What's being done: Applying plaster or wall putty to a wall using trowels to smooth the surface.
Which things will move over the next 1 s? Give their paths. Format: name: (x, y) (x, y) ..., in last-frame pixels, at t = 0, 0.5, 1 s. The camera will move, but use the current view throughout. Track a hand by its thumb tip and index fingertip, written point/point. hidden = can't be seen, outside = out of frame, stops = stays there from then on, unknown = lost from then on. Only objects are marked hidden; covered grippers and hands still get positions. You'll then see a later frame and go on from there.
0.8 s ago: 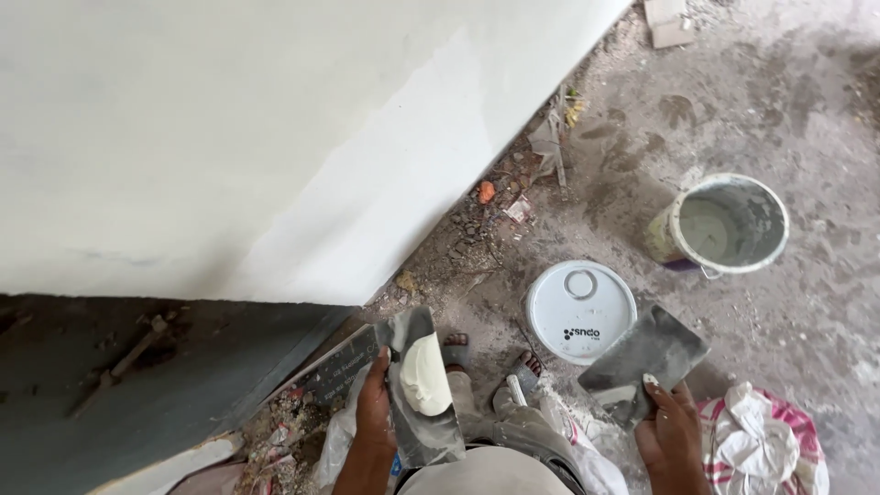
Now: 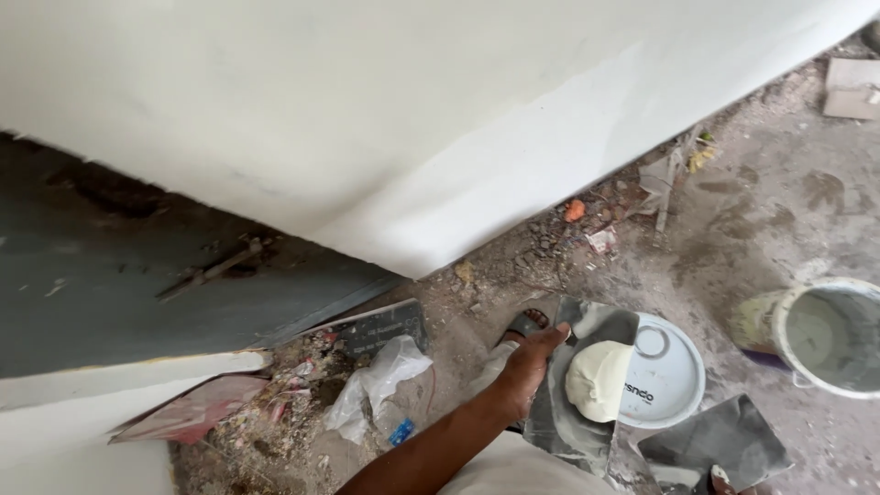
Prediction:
metal putty blade loaded with white putty: (584, 382) (506, 278) (513, 223)
flat gray metal putty blade: (730, 456) (747, 450) (738, 475)
left hand: (560, 327)/(574, 331) (494, 230)/(506, 244) (509, 175)/(526, 186)

